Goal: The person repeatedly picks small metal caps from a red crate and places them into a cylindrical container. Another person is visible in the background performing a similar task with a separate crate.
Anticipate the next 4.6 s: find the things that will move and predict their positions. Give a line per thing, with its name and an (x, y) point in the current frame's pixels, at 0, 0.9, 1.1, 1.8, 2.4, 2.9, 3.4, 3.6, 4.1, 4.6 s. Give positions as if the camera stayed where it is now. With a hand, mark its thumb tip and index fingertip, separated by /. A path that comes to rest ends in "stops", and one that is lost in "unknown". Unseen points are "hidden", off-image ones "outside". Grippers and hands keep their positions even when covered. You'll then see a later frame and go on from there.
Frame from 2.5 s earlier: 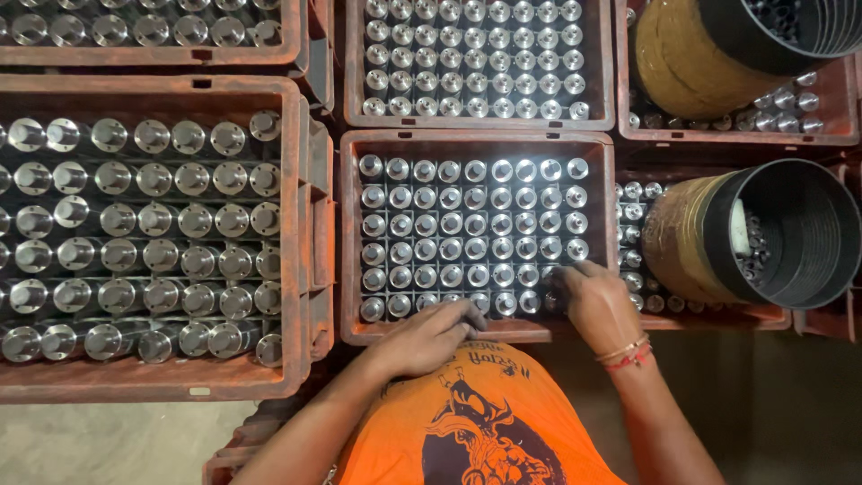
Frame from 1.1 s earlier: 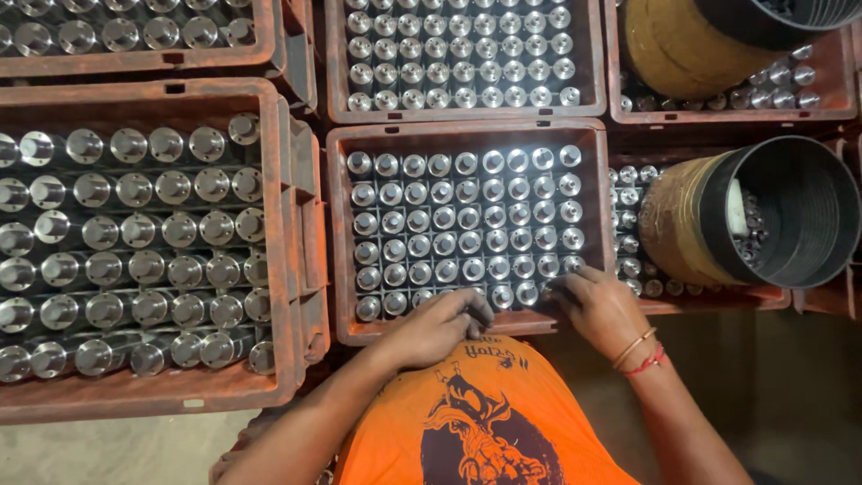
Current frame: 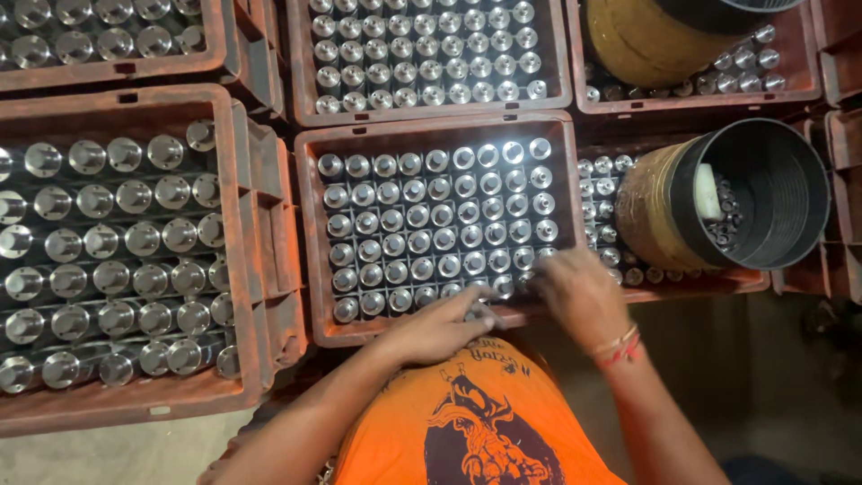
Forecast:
left hand: (486, 323)/(494, 289) (480, 291)/(474, 307) (495, 293)/(476, 316) (461, 331)/(446, 330) (450, 292)/(454, 277) (483, 294)/(449, 235) (423, 332)/(438, 320) (417, 334)/(434, 320) (457, 290)/(454, 235) (435, 257)/(440, 281)
right hand: (537, 285)/(535, 270) (556, 258)/(560, 252) (533, 278)/(540, 245) (551, 228)/(554, 224) (501, 271)/(508, 241) (474, 317)/(463, 284) (560, 201)/(558, 202) (560, 203)/(557, 202) (456, 305)/(456, 280) (546, 176)/(555, 173)

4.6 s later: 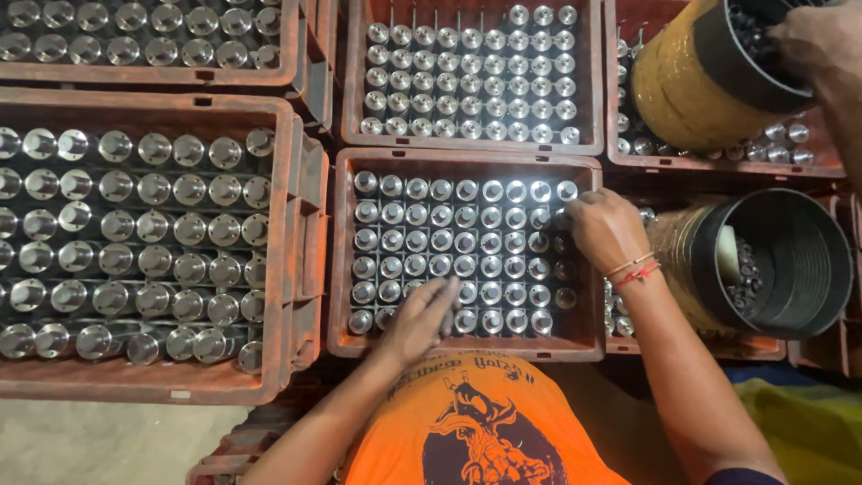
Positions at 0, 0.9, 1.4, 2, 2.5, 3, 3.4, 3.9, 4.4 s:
pale plastic rod: (727, 252) (727, 252) (727, 252) (727, 252) (812, 241) (518, 270) (374, 315) (386, 254) (352, 228)
left hand: (453, 284)/(455, 308) (542, 295)/(532, 265) (469, 330)/(446, 271) (221, 337)/(166, 327) (268, 289)/(213, 260) (280, 282)/(233, 256) (286, 288)/(235, 259) stops
right hand: (569, 219)/(578, 218) (527, 279)/(514, 257) (834, 225)/(853, 194) (767, 232)/(789, 241) (773, 245)/(781, 248) (530, 267)/(564, 219) (393, 322)/(378, 288) (395, 274)/(376, 254) (387, 224)/(360, 181)

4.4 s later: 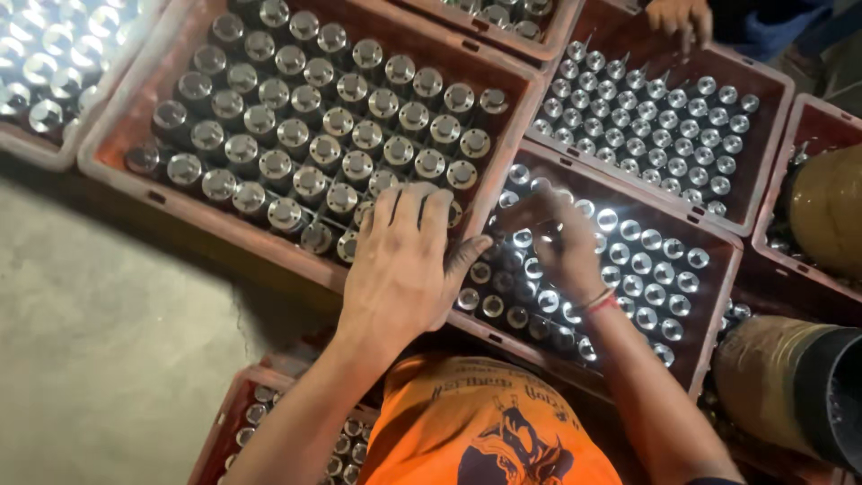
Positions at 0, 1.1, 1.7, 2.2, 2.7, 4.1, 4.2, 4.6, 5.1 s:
pale plastic rod: (528, 213) (558, 207) (558, 255) (522, 310) (547, 297) (611, 204) (667, 205) (597, 249) (579, 299)
right hand: (538, 222)/(545, 174) (566, 227)/(578, 176) (537, 274)/(550, 240) (514, 330)/(509, 300) (549, 311)/(551, 272) (616, 212)/(637, 174) (625, 221)/(658, 178) (595, 261)/(627, 224) (579, 317)/(595, 274)

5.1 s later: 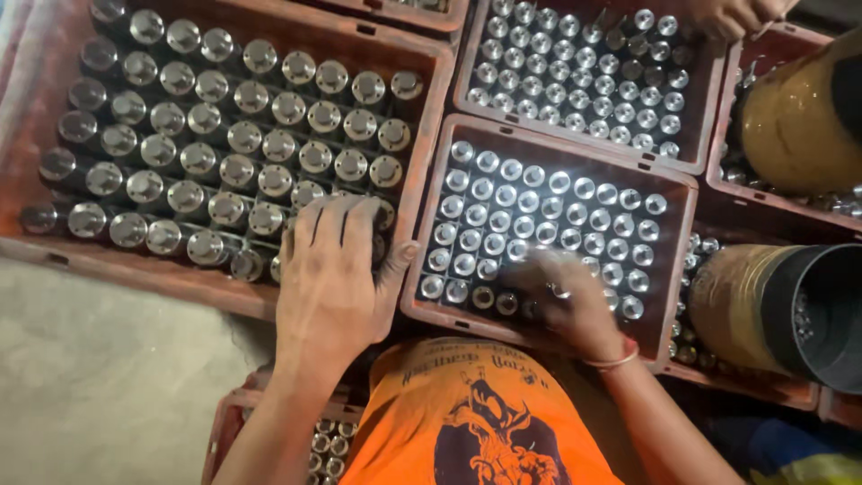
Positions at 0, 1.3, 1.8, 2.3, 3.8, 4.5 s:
pale plastic rod: (532, 273) (627, 229) (626, 176) (642, 184) (639, 335) (674, 247)
right hand: (546, 283)/(552, 239) (595, 242)/(629, 204) (596, 188)/(604, 170) (627, 191)/(659, 151) (618, 336)/(636, 313) (638, 251)/(662, 217)

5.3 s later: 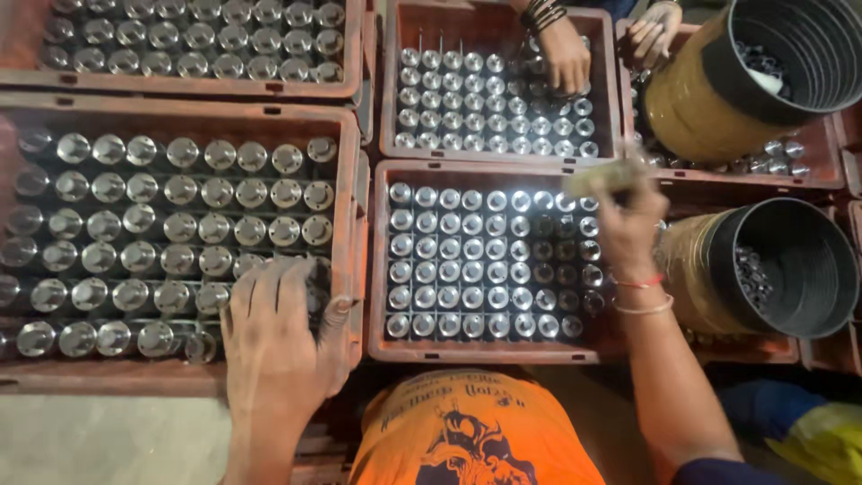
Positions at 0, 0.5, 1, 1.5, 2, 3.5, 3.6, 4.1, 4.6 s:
pale plastic rod: (606, 179) (592, 224) (587, 274) (635, 323) (670, 277) (796, 244) (803, 231) (741, 265) (741, 265)
left hand: (347, 294)/(304, 261) (346, 297)/(305, 265) (343, 296)/(303, 266) (343, 295)/(304, 263) (343, 298)/(305, 265) (402, 319)/(402, 303) (397, 311)/(397, 301) (388, 300)/(384, 293) (412, 320)/(403, 307)
right hand: (589, 180)/(614, 141) (597, 230)/(610, 193) (595, 276)/(617, 239) (615, 327)/(627, 302) (631, 290)/(660, 258) (813, 249)/(829, 237) (818, 241)/(833, 231) (770, 240)/(800, 231) (532, 276)/(553, 260)

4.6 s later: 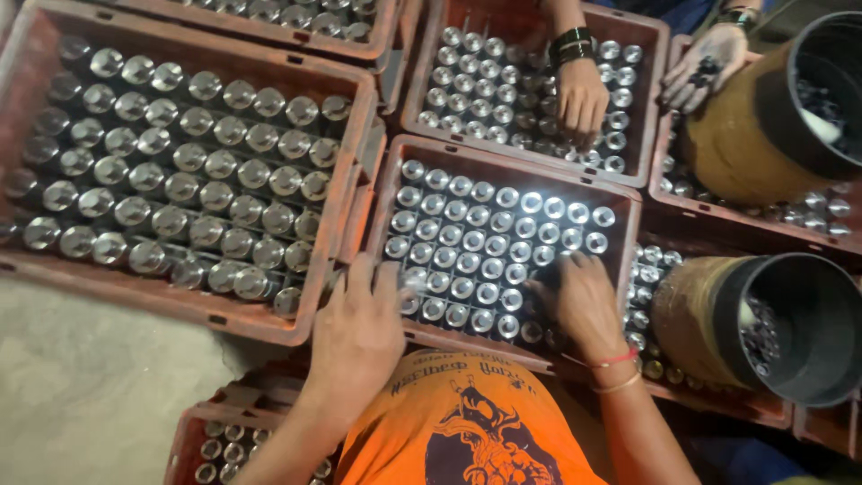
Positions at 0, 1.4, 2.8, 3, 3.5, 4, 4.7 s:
shiny steel cylinder: (438, 282) hidden (429, 347) (426, 333) hidden hidden hidden
left hand: (399, 297)/(393, 282) (420, 283)/(413, 265) (428, 394)/(464, 344) (446, 371)/(452, 334) (417, 284)/(416, 268) (427, 254)/(417, 249) (432, 250)/(424, 231)
right hand: (532, 282)/(557, 270) (523, 285)/(537, 272) (487, 271)/(508, 262) (487, 278)/(500, 267) (572, 238)/(546, 239) (477, 278)/(494, 264) (521, 240)/(512, 237)

